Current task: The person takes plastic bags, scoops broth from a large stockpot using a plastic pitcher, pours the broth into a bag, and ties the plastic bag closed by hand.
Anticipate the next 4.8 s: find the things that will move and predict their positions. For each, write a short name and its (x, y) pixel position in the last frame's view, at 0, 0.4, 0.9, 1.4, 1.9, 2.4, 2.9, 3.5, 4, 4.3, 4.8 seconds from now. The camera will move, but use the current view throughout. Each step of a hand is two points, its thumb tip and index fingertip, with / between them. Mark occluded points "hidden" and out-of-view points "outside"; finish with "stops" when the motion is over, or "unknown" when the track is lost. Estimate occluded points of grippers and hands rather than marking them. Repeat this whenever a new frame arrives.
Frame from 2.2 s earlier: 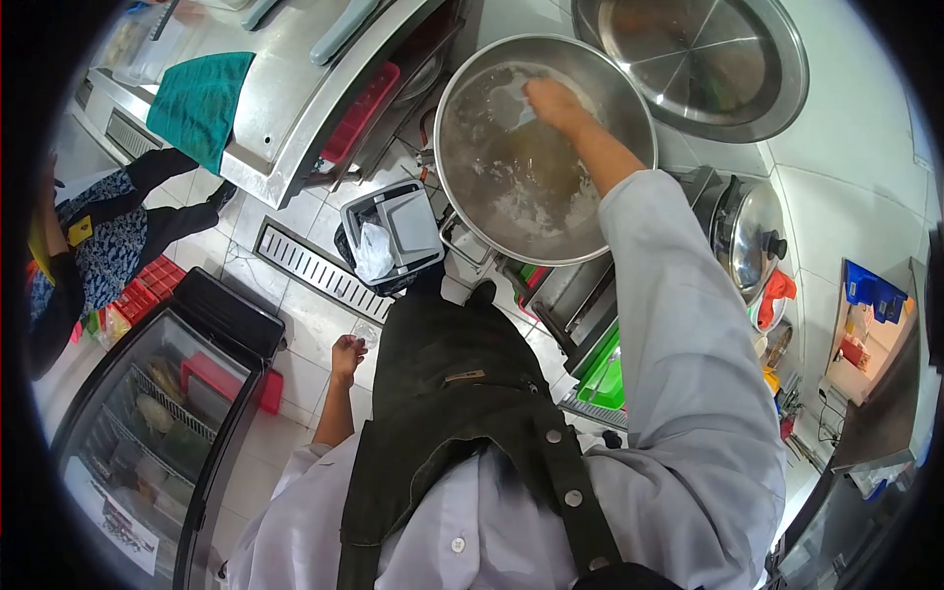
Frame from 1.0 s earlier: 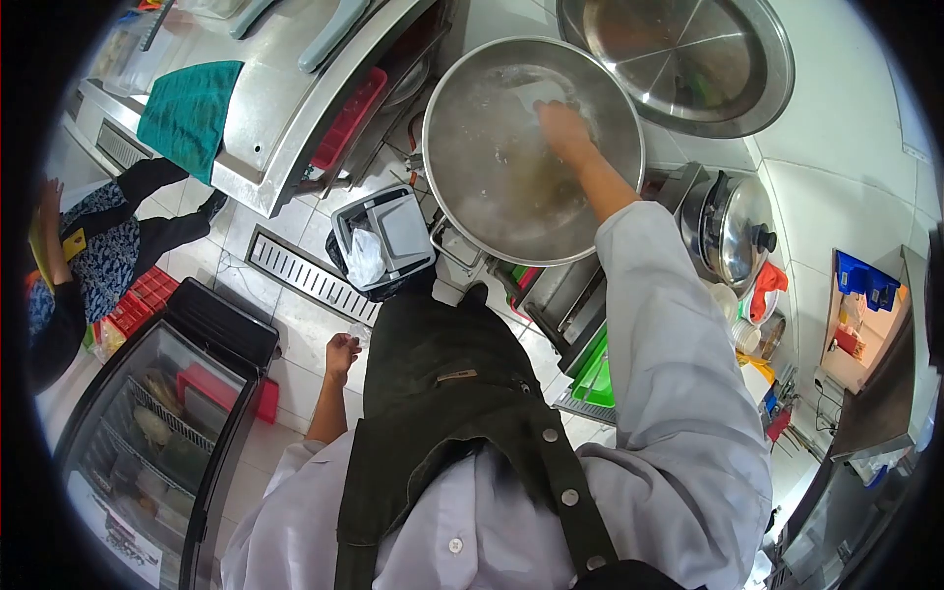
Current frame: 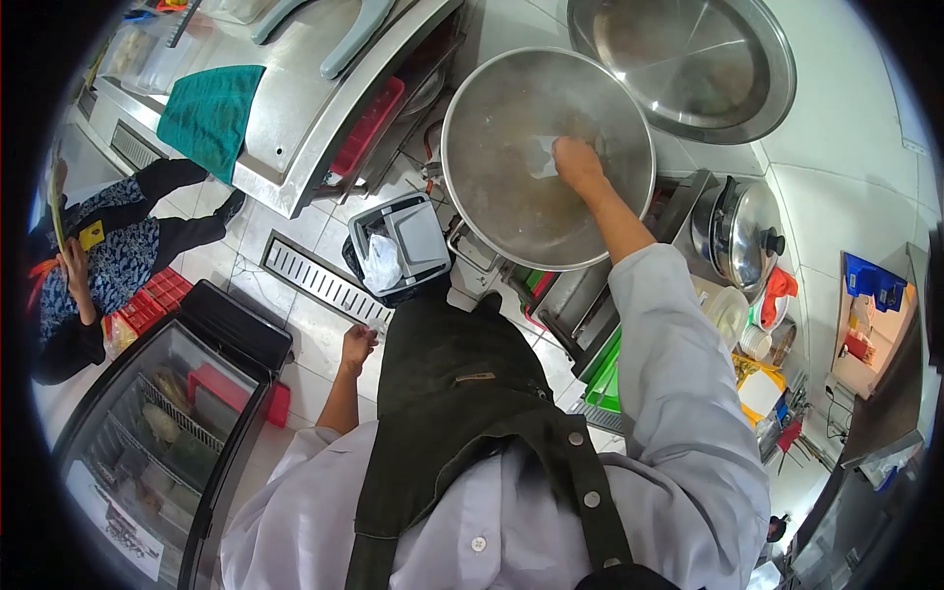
translucent plastic pitcher: (543, 155) (542, 152) (633, 409) (643, 397) (643, 397) (643, 397) (643, 397) (651, 421) (657, 428) (649, 431) (649, 437)
metal spoon: hidden hidden (608, 355) (608, 355) (611, 360) (605, 433) (645, 425) (646, 390) (638, 384) (644, 400) (686, 487)
small clear plastic bag: (373, 339) (373, 325) (426, 289) (463, 338) (615, 513) outside (616, 460) (626, 432) (618, 432) (613, 432) (472, 399)
left hand: (375, 331)/(371, 331) (375, 315)/(372, 314) (425, 286)/(430, 276) (465, 331)/(465, 328) (625, 518)/(630, 504) outside (629, 457)/(630, 446) (633, 433)/(619, 431) (633, 435)/(620, 431) (621, 436)/(610, 428) (477, 399)/(469, 391)
right hand: (561, 153)/(560, 152) (574, 182)/(566, 185) (631, 439)/(622, 436) (628, 437)/(624, 431) (605, 405)/(608, 398) (591, 468)/(594, 462) (645, 455)/(636, 452) (669, 427)/(668, 421) (662, 418)/(662, 412) (674, 437)/(673, 432) (718, 526)/(718, 525)

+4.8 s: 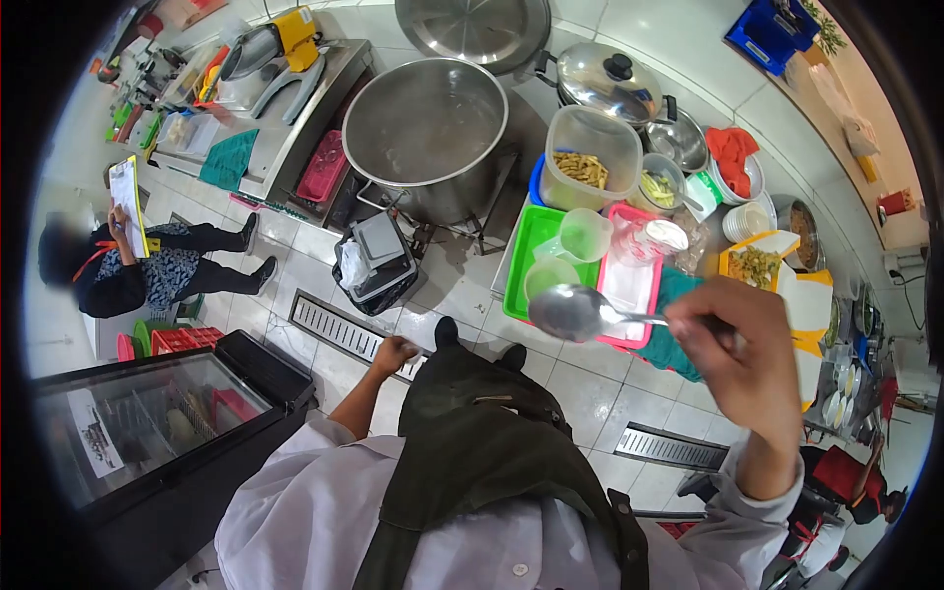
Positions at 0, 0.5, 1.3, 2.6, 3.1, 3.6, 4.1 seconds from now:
metal spoon: (612, 316) (643, 482) (613, 522) (610, 546) (615, 540) stops
small clear plastic bag: (413, 355) (386, 354) stops
left hand: (416, 352)/(411, 349) (385, 349)/(383, 350) (381, 346)/(380, 348) stops
right hand: (687, 326)/(685, 322) (713, 479)/(738, 460) (671, 520)/(715, 501) (686, 524)/(683, 494) (696, 527)/(699, 502) (710, 546)/(708, 527) (704, 548)/(701, 542)

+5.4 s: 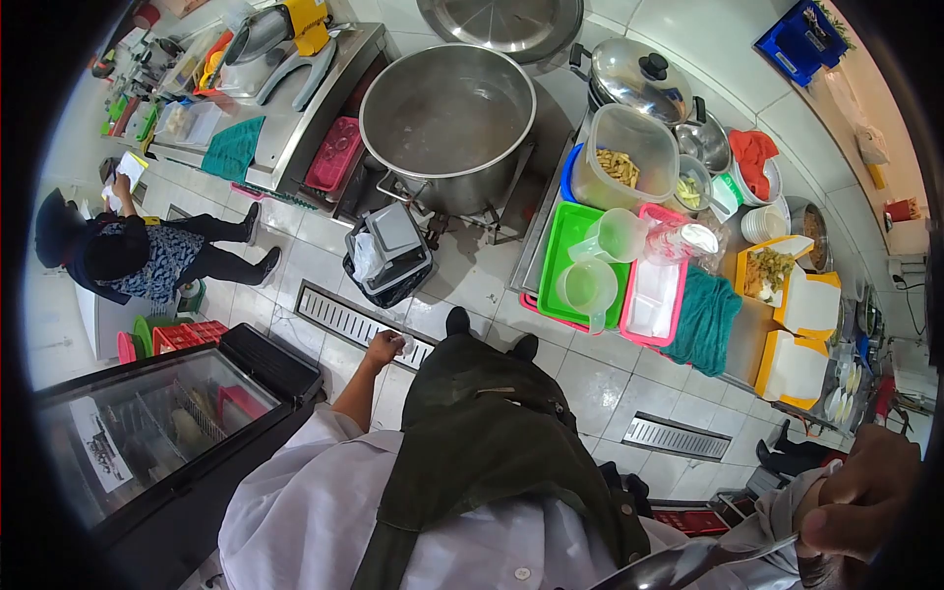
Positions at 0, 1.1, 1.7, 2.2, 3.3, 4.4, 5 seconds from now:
metal spoon: (711, 555) (722, 563) (715, 388) (642, 295) (604, 325) stops
small clear plastic bag: (406, 347) (408, 341) (405, 343) (413, 330) (539, 341) (535, 262) (548, 273)
left hand: (403, 340)/(402, 342) (404, 336)/(404, 338) (403, 335)/(403, 337) (411, 323)/(410, 328) (533, 336)/(533, 333) (529, 256)/(529, 252) (541, 264)/(539, 258)
right hand: (787, 530)/(799, 532) (797, 531)/(808, 530) (763, 407)/(765, 405) (657, 314)/(660, 314) (545, 346)/(548, 347) (613, 311)/(614, 330) (571, 304)/(577, 293)

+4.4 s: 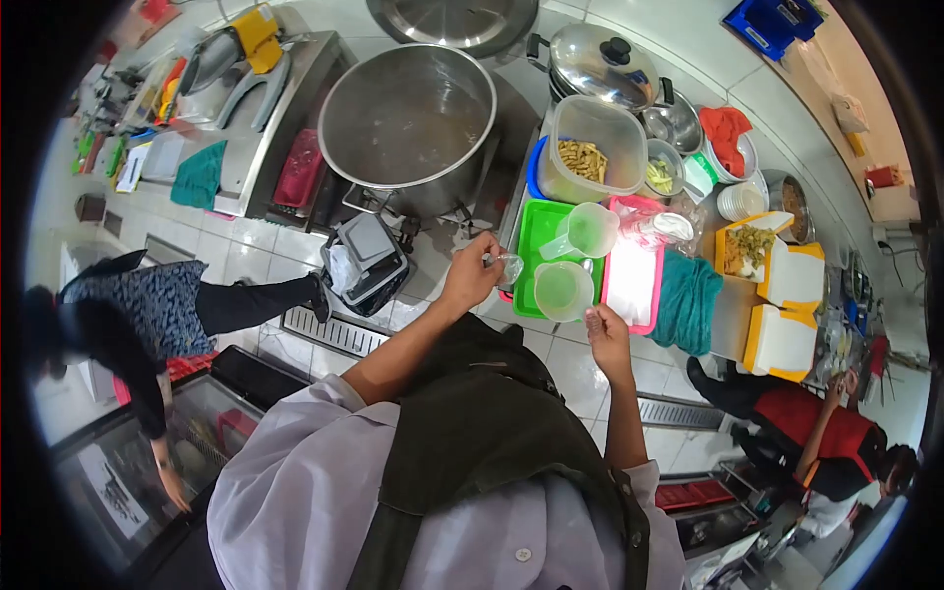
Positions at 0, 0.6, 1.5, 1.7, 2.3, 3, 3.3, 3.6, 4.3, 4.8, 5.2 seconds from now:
translucent plastic pitcher: (562, 291) (567, 273) (571, 278) (569, 277) (604, 303) (612, 295) (610, 293) (607, 293) (604, 285) (599, 287) (599, 274)
small clear plastic bag: (506, 267) (520, 276) (519, 292) (521, 284) (560, 291) (569, 290) (569, 291) (568, 290) (566, 286) (557, 296) (556, 297)
left hand: (499, 261)/(499, 257) (511, 269)/(510, 262) (510, 277)/(509, 276) (511, 275)/(515, 266) (558, 302)/(567, 276) (570, 302)/(576, 276) (569, 303)/(575, 277) (567, 304)/(575, 277) (567, 300)/(572, 272) (561, 296)/(564, 267) (559, 298)/(558, 269)
right hand: (588, 310)/(591, 327) (543, 309)/(549, 298) (591, 300)/(592, 302) (591, 299)/(591, 311) (639, 310)/(639, 307) (633, 299)/(640, 300) (629, 296)/(635, 297) (629, 298)/(635, 299) (627, 296)/(629, 294) (614, 298)/(618, 295) (608, 298)/(610, 296)

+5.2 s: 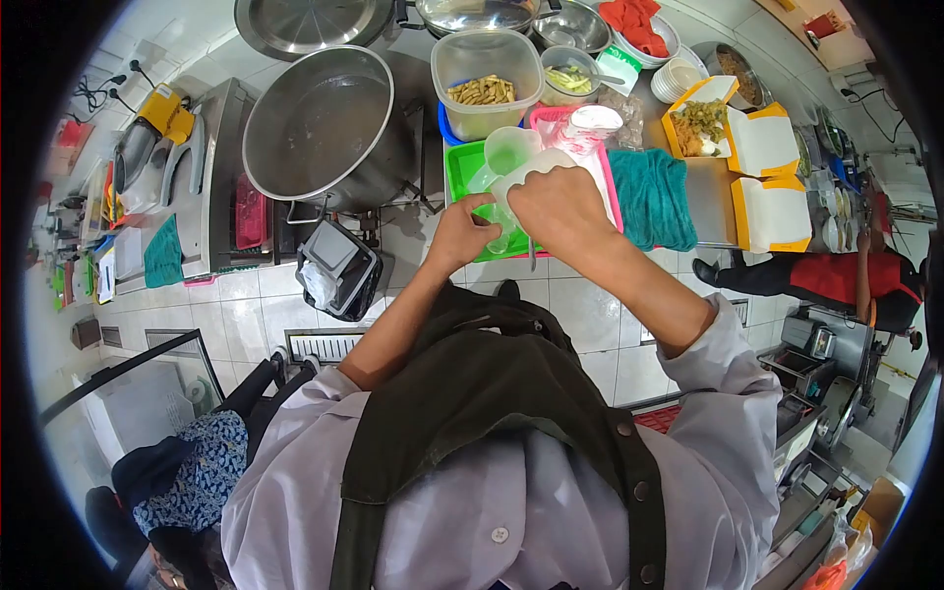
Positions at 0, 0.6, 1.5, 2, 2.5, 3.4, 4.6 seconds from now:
translucent plastic pitcher: (516, 187) (545, 202) (325, 133) (339, 140) (406, 111) (558, 207) (524, 201)
small clear plastic bag: (497, 230) (497, 227) (478, 213) (464, 197) (476, 210) (512, 225) (498, 223)
left hand: (499, 230)/(492, 203) (494, 229)/(495, 202) (477, 228)/(483, 199) (461, 206)/(476, 188) (475, 219)/(484, 197) (515, 226)/(523, 194) (495, 225)/(496, 191)
right hand: (534, 208)/(535, 205) (575, 203)/(586, 202) (331, 123)/(331, 122) (344, 126)/(351, 125) (458, 103)/(458, 104) (597, 206)/(586, 194) (553, 194)/(541, 185)

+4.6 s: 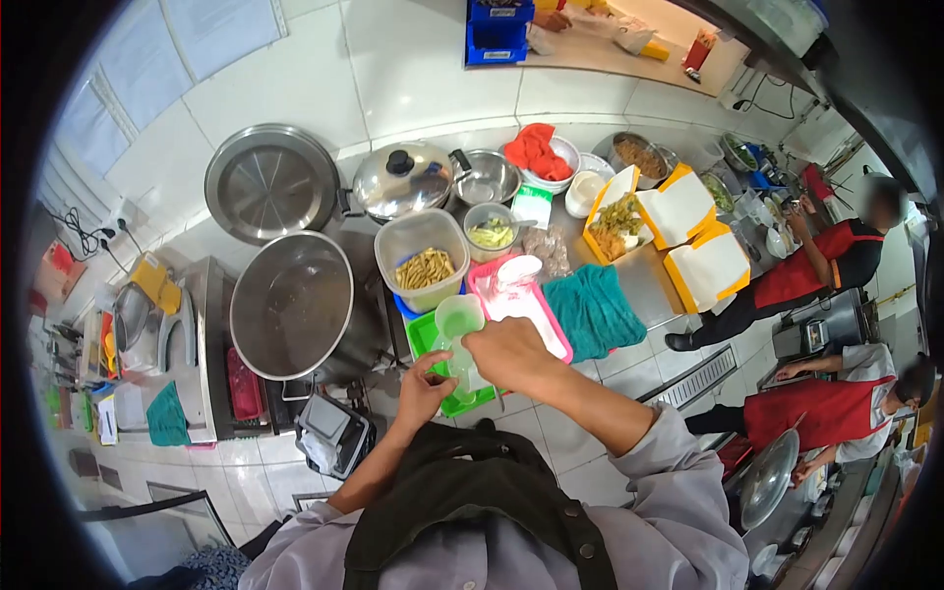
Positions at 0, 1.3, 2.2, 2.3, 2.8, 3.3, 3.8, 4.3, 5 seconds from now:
small clear plastic bag: (459, 382) (431, 305) (668, 281) (672, 282) (659, 279) (654, 274) (664, 279) (656, 279) (653, 277)
left hand: (456, 384)/(451, 356) (408, 305)/(393, 259) (656, 287)/(652, 268) (665, 285)/(661, 267) (662, 292)/(657, 274) (652, 280)/(642, 266) (656, 284)/(651, 275) (645, 285)/(641, 275) (653, 284)/(653, 283)
right hand: (489, 353)/(480, 347) (519, 380)/(517, 374) (681, 280)/(680, 268) (680, 282)/(682, 266) (671, 276)/(668, 275) (676, 285)/(671, 270) (679, 274)/(675, 274) (670, 261)/(667, 266) (662, 269)/(658, 269)

